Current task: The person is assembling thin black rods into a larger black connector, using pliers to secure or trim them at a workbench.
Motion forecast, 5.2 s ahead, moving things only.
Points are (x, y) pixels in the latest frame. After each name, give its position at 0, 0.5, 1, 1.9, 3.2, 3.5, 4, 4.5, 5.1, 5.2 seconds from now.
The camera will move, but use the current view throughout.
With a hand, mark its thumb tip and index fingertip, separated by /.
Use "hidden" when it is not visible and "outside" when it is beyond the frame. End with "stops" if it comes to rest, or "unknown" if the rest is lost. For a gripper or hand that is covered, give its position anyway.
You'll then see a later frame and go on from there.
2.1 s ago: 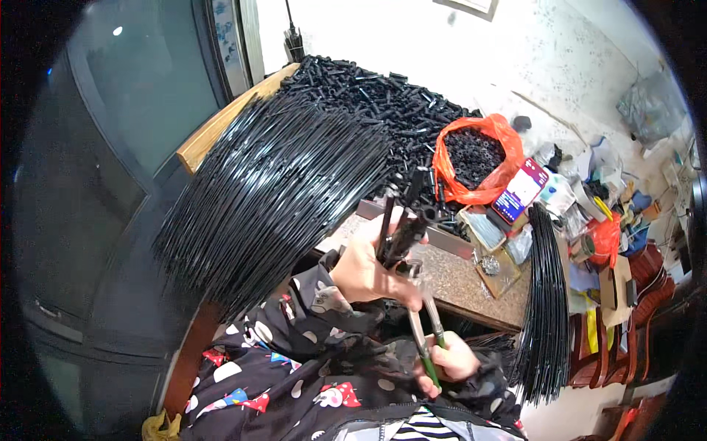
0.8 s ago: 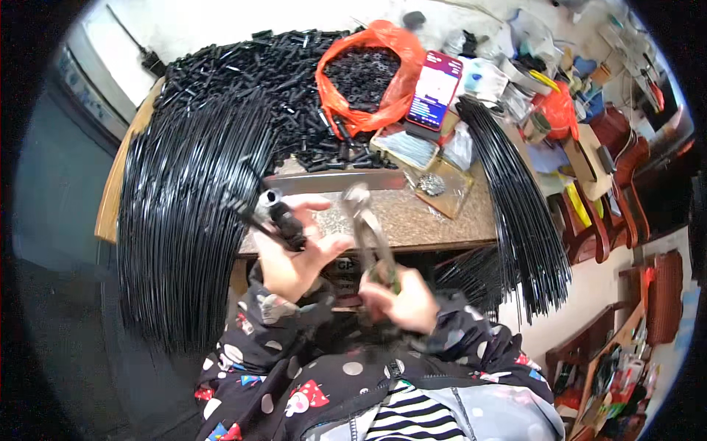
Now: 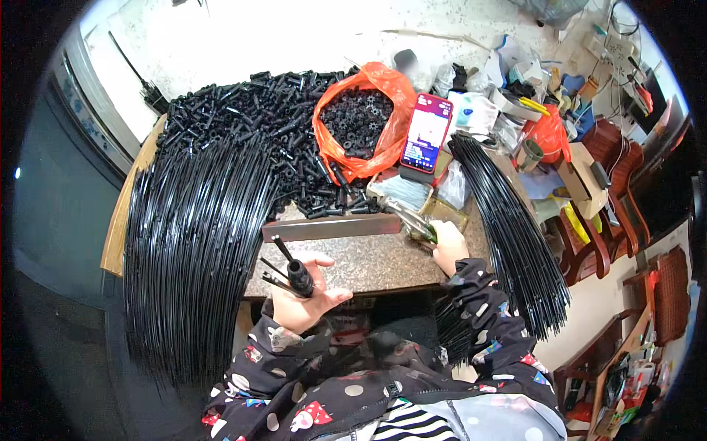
green-handled pliers: (411, 222) (434, 218) (437, 251) (362, 330) (376, 304) (400, 260) (407, 257) (435, 282) stops
black rod bundle with connectors: (296, 278) (355, 280) (343, 296) (292, 277) (291, 273) (253, 301) (246, 325) (441, 300) (357, 290) (355, 288)
left hand: (347, 293)/(327, 266) (396, 311)/(377, 260) (385, 326)/(360, 266) (341, 313)/(323, 278) (339, 295)/(318, 267) (290, 301)/(293, 285) (108, 315)/(131, 319) (344, 303)/(366, 311) (365, 304)/(362, 275) (364, 303)/(359, 280)
right hand: (434, 241)/(432, 225) (388, 270)/(398, 263) (361, 319)/(375, 302) (375, 361)/(350, 335) (381, 339)/(368, 305) (410, 282)/(424, 269) (417, 281)/(426, 253) (582, 300)/(547, 269) (370, 289)/(369, 276) (370, 290)/(370, 278)

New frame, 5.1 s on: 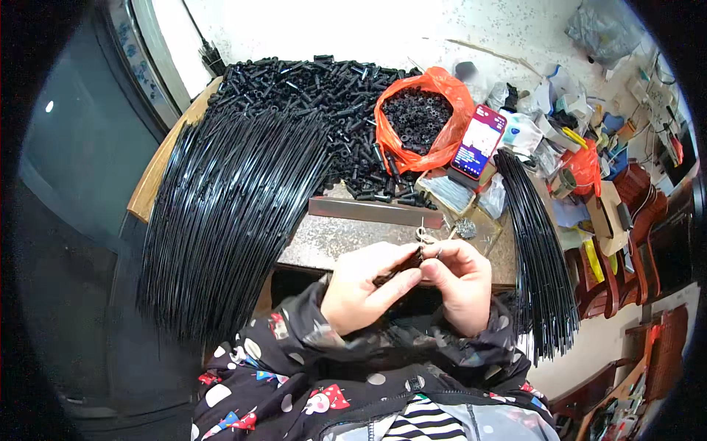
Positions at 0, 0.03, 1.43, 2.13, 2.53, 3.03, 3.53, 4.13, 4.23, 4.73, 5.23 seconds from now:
black rod bundle with connectors: (411, 265) (409, 263) (408, 253) (383, 291) (386, 285) (395, 281) (414, 264) (398, 284) (392, 292) (381, 296) (395, 281)
left hand: (415, 280)/(417, 252) (414, 279)/(414, 257) (405, 232)/(417, 212) (378, 272)/(388, 254) (378, 270)/(395, 252) (382, 279)/(391, 260) (398, 260)/(400, 250) (402, 294)/(410, 271) (385, 302)/(412, 286) (365, 295)/(397, 294) (396, 288)/(399, 274)
right hand: (425, 266)/(425, 253) (424, 267)/(426, 256) (430, 254)/(423, 245) (404, 283)/(400, 275) (405, 275)/(409, 262) (409, 281)/(392, 259) (424, 265)/(422, 242) (398, 288)/(415, 263) (390, 301)/(412, 263) (386, 314)/(410, 263) (407, 301)/(419, 294)

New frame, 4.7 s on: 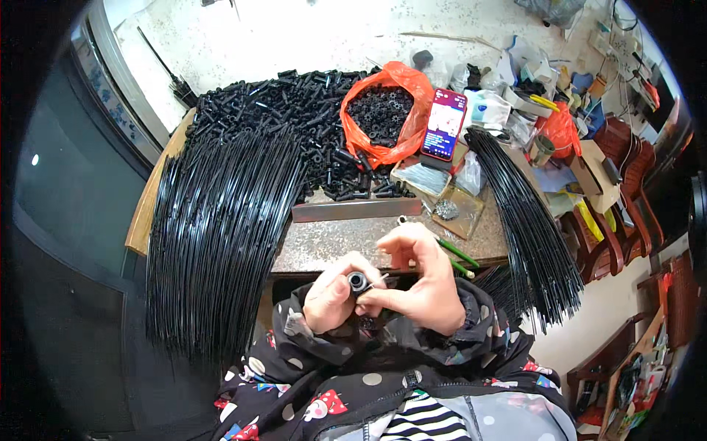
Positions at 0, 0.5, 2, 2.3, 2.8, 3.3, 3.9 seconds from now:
green-handled pliers: (444, 246) (444, 246) (386, 298) (372, 283) (393, 282) (394, 283) (386, 294)
black rod bundle with connectors: (359, 283) (370, 267) (321, 244) (288, 247) (315, 246) (312, 246) (338, 247)
left hand: (340, 282)/(376, 280) (370, 273)/(375, 261) (333, 242)/(354, 231) (313, 239)/(329, 232) (363, 279)/(344, 237) (366, 271)/(345, 239) (373, 252)/(366, 244)
right hand: (368, 301)/(382, 247) (386, 284)/(395, 276) (403, 339)/(388, 319) (413, 306)/(406, 291) (424, 314)/(410, 299) (416, 291)/(407, 271) (387, 331)/(382, 328)

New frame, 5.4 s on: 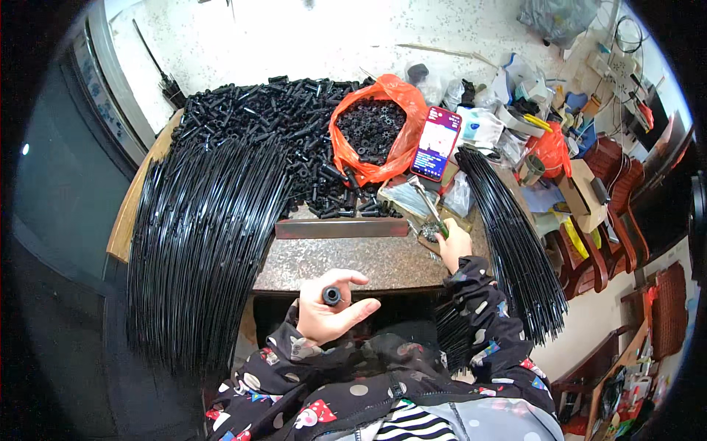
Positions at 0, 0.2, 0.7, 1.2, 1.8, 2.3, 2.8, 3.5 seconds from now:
green-handled pliers: (431, 207) (435, 203) (447, 245) (466, 259) (379, 319) (387, 309) (371, 318) (365, 261)
black rod bundle with connectors: (331, 295) (337, 305) (370, 296) (367, 300) (320, 279) (321, 278) (299, 292) (263, 295)
left hand: (373, 303)/(362, 281) (375, 313)/(367, 293) (410, 304)/(392, 256) (397, 306)/(378, 255) (359, 305)/(351, 262) (353, 281)/(343, 268) (340, 289)/(329, 266) (280, 289)/(290, 258)
right hand: (437, 235)/(444, 226) (440, 232)/(446, 223) (391, 301)/(401, 284) (383, 304)/(394, 289) (392, 353)/(376, 335) (404, 338)/(384, 309) (377, 349)/(360, 316) (378, 281)/(390, 265)

